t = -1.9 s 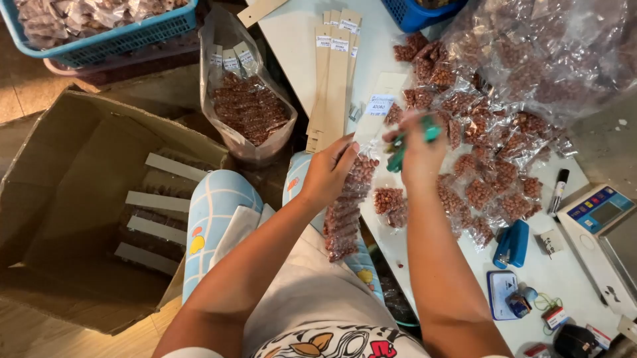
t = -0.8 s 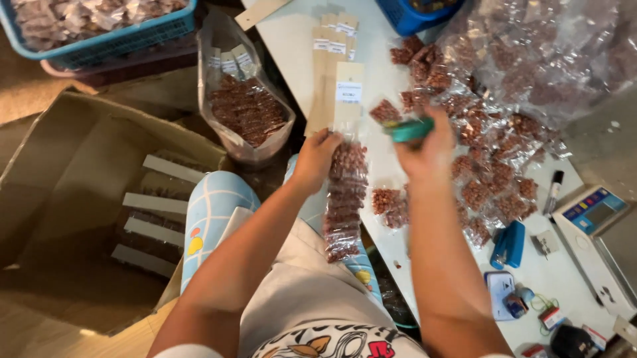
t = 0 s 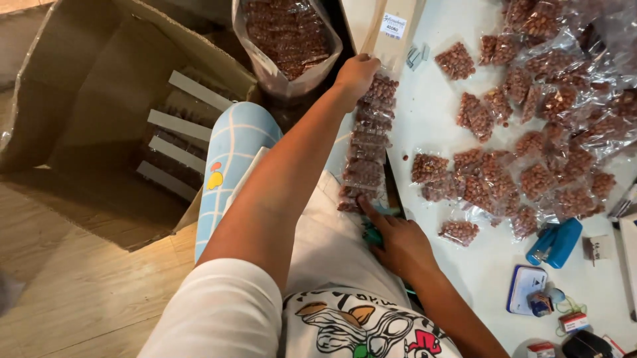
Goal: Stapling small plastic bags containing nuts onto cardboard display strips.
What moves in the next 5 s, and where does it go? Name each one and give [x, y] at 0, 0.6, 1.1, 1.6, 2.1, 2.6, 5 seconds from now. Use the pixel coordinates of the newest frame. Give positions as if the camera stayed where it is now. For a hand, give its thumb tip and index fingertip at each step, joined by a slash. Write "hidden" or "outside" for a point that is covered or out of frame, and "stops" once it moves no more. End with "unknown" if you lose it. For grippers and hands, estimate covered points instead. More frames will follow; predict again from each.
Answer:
green stapler: [372, 233] [366, 219] [368, 188] [375, 168] [400, 159] [458, 188] hidden
cardboard strip filled with nut bags: [374, 107] [376, 107] [376, 105] [376, 106] [376, 107] [364, 130] [177, 135]
left hand: [373, 63]/[380, 63] [376, 62]/[371, 56] [384, 64]/[375, 62] [384, 61]/[373, 60] [391, 63]/[379, 62] [372, 86]/[363, 79] [204, 170]/[204, 170]
right hand: [375, 247]/[363, 199] [364, 231]/[358, 204] [363, 201]/[363, 177] [371, 182]/[373, 161] [393, 175]/[394, 150] [440, 201]/[455, 180] unknown

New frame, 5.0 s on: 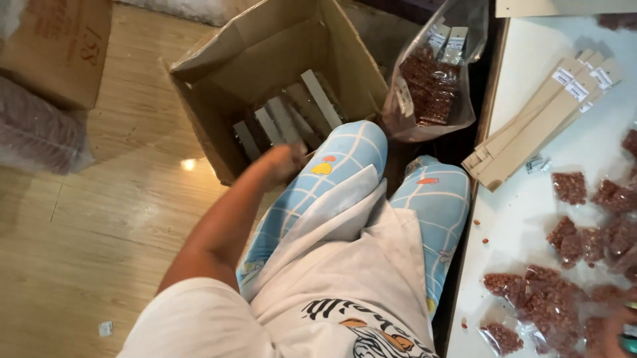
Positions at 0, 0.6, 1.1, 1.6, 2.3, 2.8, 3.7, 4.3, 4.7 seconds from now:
green stapler: hidden outside [554, 331] [616, 339] [536, 253] [566, 259] [618, 270] [602, 282] [560, 247]
labelled cardboard display strip: [542, 129] [539, 124] [536, 120] [542, 131] [598, 173] [627, 171] [625, 182] [576, 132] [636, 150]
small bag of nuts: hidden hidden hidden [591, 339] [480, 236] [503, 244] [505, 250] [483, 228] [498, 230]
small bag of nuts: hidden hidden hidden hidden hidden hidden hidden [585, 298] [513, 225]
left hand: [301, 156]/[299, 156] [503, 171]/[481, 139] [491, 149]/[484, 136] [468, 190]/[472, 186] [499, 213]/[498, 214] [528, 223]/[527, 215] [531, 230]/[528, 219] [502, 204]/[491, 207] [526, 196]/[526, 212]

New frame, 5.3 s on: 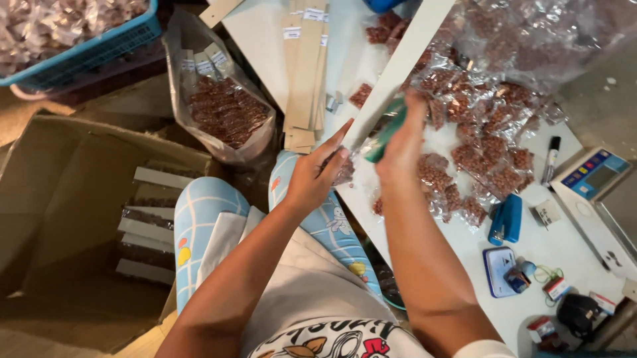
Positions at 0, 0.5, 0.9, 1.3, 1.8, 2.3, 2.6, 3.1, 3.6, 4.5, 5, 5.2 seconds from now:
green stapler: [385, 130] [407, 127] [443, 152] [386, 156] [402, 134] [411, 125] [438, 148] [374, 159] [394, 132] [458, 191] [378, 162] [381, 158]
labelled cardboard display strip: [395, 72] [333, 87] [313, 89] [350, 89] [380, 80] [374, 96] [318, 118] [337, 103] [365, 94] [326, 146] [354, 129] [352, 123]
small bag of nuts: hidden hidden hidden hidden hidden hidden [317, 221] [333, 215] [329, 225] [323, 241] [329, 239] [332, 234]
small bag of nuts: [341, 169] [326, 189] [321, 191] hidden hidden hidden hidden hidden hidden [323, 230] hidden hidden
small bag of nuts: hidden hidden [431, 172] [341, 175] [349, 176] [351, 192] [321, 193] hidden hidden [324, 219] hidden hidden
small bag of nuts: hidden hidden hidden hidden hidden hidden [432, 171] [337, 176] [345, 177] [327, 197] hidden hidden
small bag of nuts: hidden hidden hidden hidden hidden hidden hidden hidden hidden [444, 199] [343, 192] [346, 185]
left hand: [342, 152]/[349, 127] [314, 167]/[316, 173] [317, 166]/[312, 175] [330, 152]/[340, 151] [343, 156]/[350, 136] [344, 177]/[354, 163] [319, 173]/[317, 176] [321, 155]/[335, 158] [339, 158]/[340, 139] [323, 174]/[320, 169] [334, 164]/[344, 161] [337, 169]/[341, 159]
right hand: [417, 87]/[394, 106] [380, 131]/[390, 131] [425, 171]/[438, 170] [363, 167]/[369, 168] [423, 99]/[400, 113] [399, 120]/[407, 120] [424, 158]/[438, 153] [350, 167]/[362, 167] [404, 95]/[390, 116] [445, 201]/[453, 192] [357, 176]/[364, 168] [354, 170]/[366, 162]

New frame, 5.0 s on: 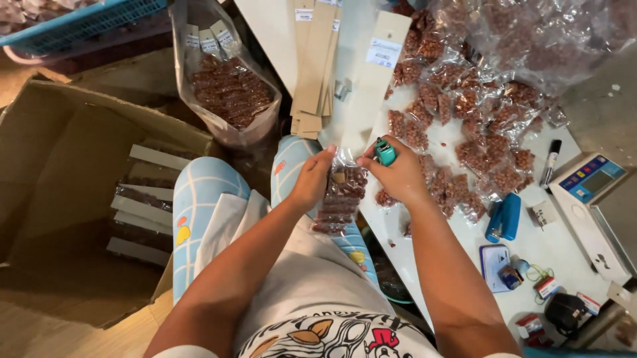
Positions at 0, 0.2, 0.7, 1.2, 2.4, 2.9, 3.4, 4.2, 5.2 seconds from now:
green stapler: [384, 152] [388, 148] [383, 138] [454, 172] [381, 136] [434, 154] [385, 150] [379, 136] [400, 138]
labelled cardboard display strip: [362, 117] [361, 110] [390, 119] [336, 140] [371, 133] [325, 152] [343, 143] [362, 148] [347, 149]
small bag of nuts: [329, 227] [333, 221] [328, 230] [323, 239] [318, 227] [321, 248] [322, 248] [320, 241] [325, 247]
small bag of nuts: hidden hidden hidden [329, 204] hidden [325, 216] [328, 216] hidden hidden
small bag of nuts: [346, 180] [350, 173] [356, 177] [335, 178] hidden [326, 198] [330, 206] hidden hidden
small bag of nuts: hidden hidden hidden [441, 189] [351, 178] [330, 175] hidden hidden hidden
small bag of nuts: hidden hidden hidden hidden hidden [419, 173] [341, 173] [352, 178] hidden
left hand: [339, 151]/[350, 149] [343, 157]/[347, 147] [356, 163]/[360, 131] [329, 158]/[332, 153] [348, 159]/[355, 136] [319, 156]/[321, 152] [331, 145]/[336, 142] [354, 158]/[361, 128] [339, 138]/[343, 135]
right hand: [362, 165]/[369, 157] [359, 159]/[372, 152] [415, 100]/[394, 105] [438, 175]/[458, 176] [416, 93]/[387, 101] [417, 158]/[436, 160] [362, 154]/[368, 152] [415, 101]/[383, 117] [374, 150]/[381, 138]

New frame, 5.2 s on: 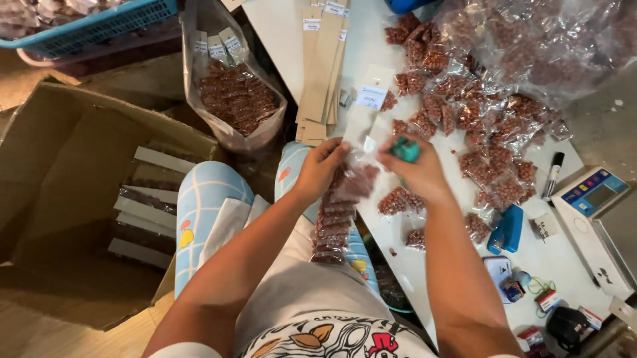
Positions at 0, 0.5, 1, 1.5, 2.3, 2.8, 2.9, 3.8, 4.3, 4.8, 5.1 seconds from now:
green stapler: [404, 150] [404, 135] [406, 139] [449, 175] [399, 132] [397, 127] [401, 125] [347, 269] [340, 260] [331, 226] [327, 219]
labelled cardboard display strip: [351, 159] [357, 161] [351, 170] [334, 164] [356, 165] [359, 170] [358, 169] [333, 153] stops
small bag of nuts: [358, 177] [356, 169] [357, 170] [341, 163] hidden hidden hidden hidden hidden hidden hidden
small bag of nuts: hidden hidden hidden [419, 186] [361, 164] [370, 169] [371, 166] [329, 136] [332, 136] stops
left hand: [344, 148]/[348, 145] [344, 155]/[349, 136] [350, 158]/[354, 144] [343, 141]/[339, 133] [354, 143]/[357, 130] [368, 150]/[377, 121] [368, 150]/[375, 123] [321, 110]/[321, 113] [323, 107]/[321, 110] [330, 111]/[323, 114] [330, 110]/[321, 114]
right hand: [379, 161]/[386, 150] [419, 98]/[400, 113] [408, 114]/[405, 125] [434, 186]/[440, 179] [367, 138]/[385, 130] [436, 100]/[414, 105] [438, 99]/[416, 99] [351, 274]/[329, 238] [344, 270]/[329, 240] [324, 238]/[325, 190] [323, 231]/[327, 192]

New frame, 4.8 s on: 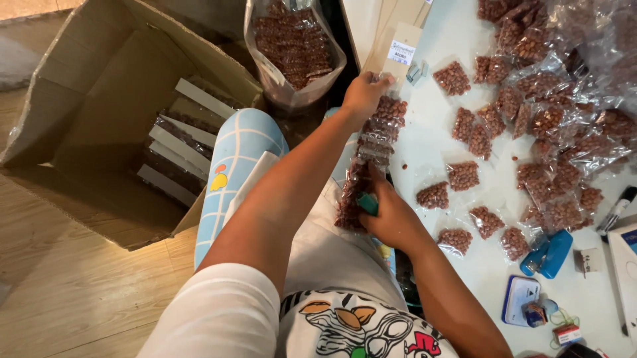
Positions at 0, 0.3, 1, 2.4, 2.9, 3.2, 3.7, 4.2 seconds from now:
green stapler: [367, 204] [364, 196] [412, 163] [489, 89] [547, 137] [551, 158] [555, 185] [483, 237]
labelled cardboard display strip: [380, 127] [379, 128] [375, 132] [404, 142] [418, 134] [231, 50] [207, 103] [207, 103]
small bag of nuts: [432, 195] [432, 195] hidden [435, 129] [399, 160] [131, 92] hidden hidden
left hand: [394, 81]/[382, 83] [393, 80]/[380, 83] [393, 77]/[378, 81] [443, 98]/[455, 79] [391, 123]/[395, 118] [103, 32]/[90, 32] [284, 111]/[287, 103] [373, 79]/[355, 77]
right hand: [358, 214]/[369, 166] [358, 207]/[370, 168] [404, 177]/[412, 156] [557, 51]/[520, 57] [589, 108]/[565, 92] unknown

